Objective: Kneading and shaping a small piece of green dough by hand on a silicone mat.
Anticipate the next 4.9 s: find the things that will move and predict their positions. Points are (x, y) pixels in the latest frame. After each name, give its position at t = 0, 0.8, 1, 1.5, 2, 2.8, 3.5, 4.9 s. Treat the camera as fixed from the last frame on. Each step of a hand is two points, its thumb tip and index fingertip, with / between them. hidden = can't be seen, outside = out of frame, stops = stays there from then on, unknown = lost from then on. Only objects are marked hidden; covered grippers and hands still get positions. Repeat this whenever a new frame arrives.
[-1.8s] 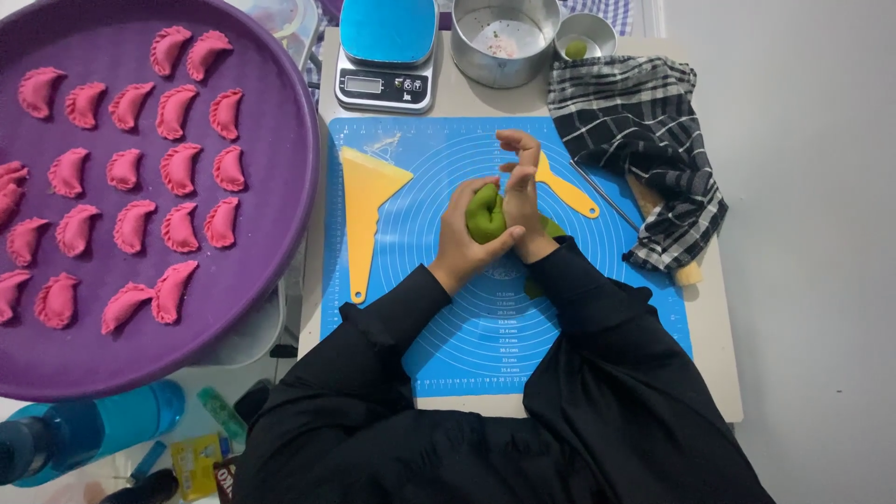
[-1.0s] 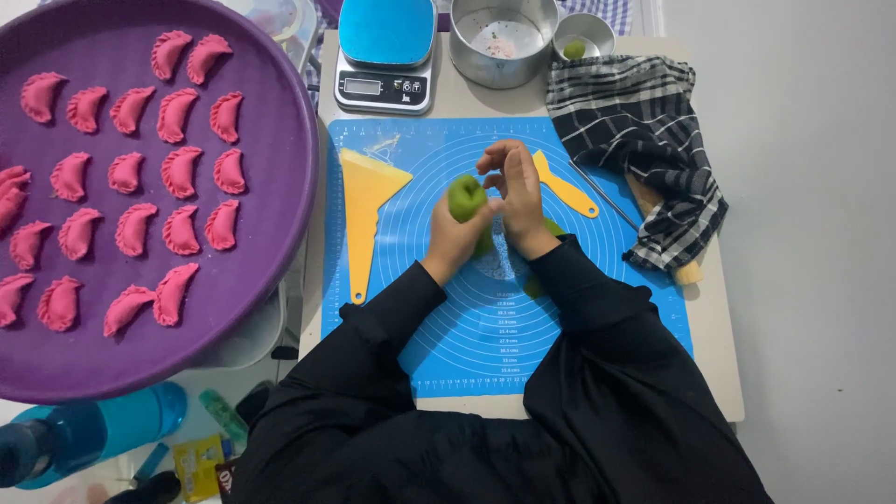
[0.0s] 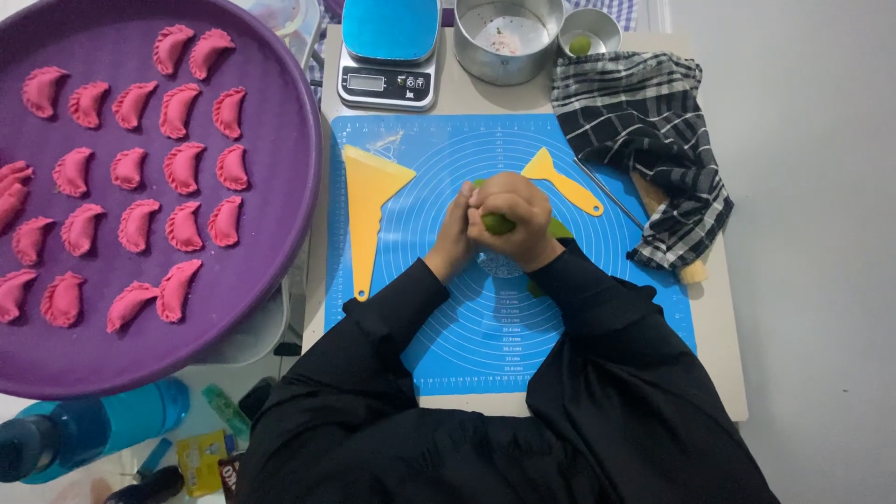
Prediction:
green dough lump: (496, 217) (484, 202) (478, 205) (495, 217) (488, 231) (500, 212) (495, 218) (501, 197)
left hand: (466, 185)/(495, 196) (466, 190)/(475, 186) (452, 176)/(461, 195) (505, 228)/(489, 230) (505, 259)/(478, 180) (508, 257)/(480, 167) (530, 237)/(503, 191) (507, 248)/(494, 181)
right hand: (459, 211)/(478, 213) (511, 164)/(505, 168) (511, 158)/(501, 146) (505, 145)/(442, 156) (502, 161)/(440, 218) (552, 156)/(495, 194) (554, 155)/(500, 117) (488, 173)/(486, 180)

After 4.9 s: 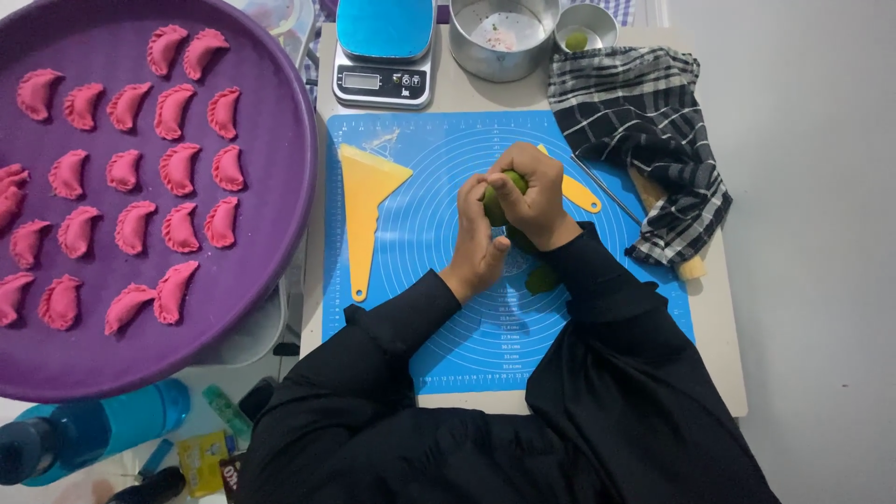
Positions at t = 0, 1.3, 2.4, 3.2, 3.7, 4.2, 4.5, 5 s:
green dough lump: (501, 196) (489, 209) (503, 166) (475, 207) (488, 216) (476, 205) (486, 195) (474, 203)
left hand: (507, 248)/(494, 180) (491, 198)/(498, 181) (516, 210)/(467, 149) (501, 200)/(488, 190) (525, 220)/(501, 187) (509, 204)/(487, 193) (497, 188)/(489, 185) (499, 182)/(488, 204)
right hand: (488, 173)/(486, 179) (471, 212)/(492, 222) (540, 121)/(522, 150) (492, 147)/(431, 172) (524, 141)/(470, 121) (514, 144)/(486, 112) (505, 141)/(489, 137) (507, 227)/(516, 206)

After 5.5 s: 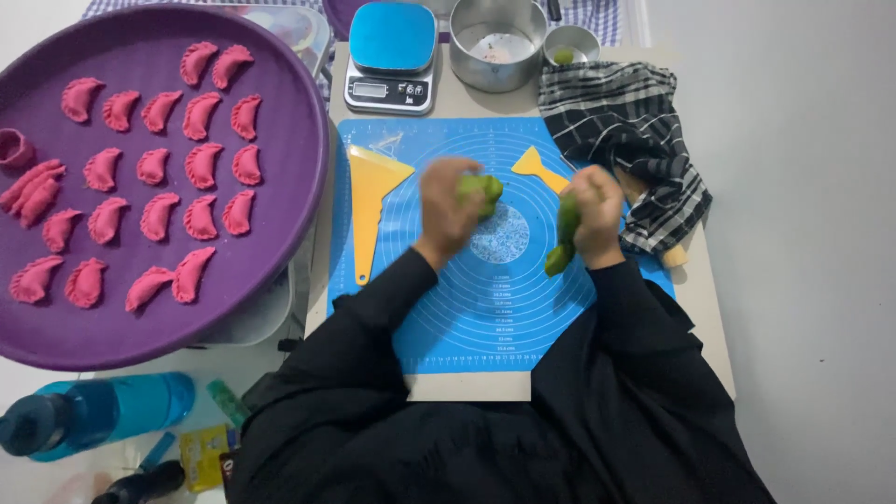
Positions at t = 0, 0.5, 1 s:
green dough lump: (567, 228) (520, 219) (507, 194)
left hand: (488, 193)/(486, 174) (546, 286)/(506, 184) (512, 237)/(506, 192)
right hand: (573, 183)/(565, 188) (547, 181)/(521, 191) (530, 186)/(513, 187)

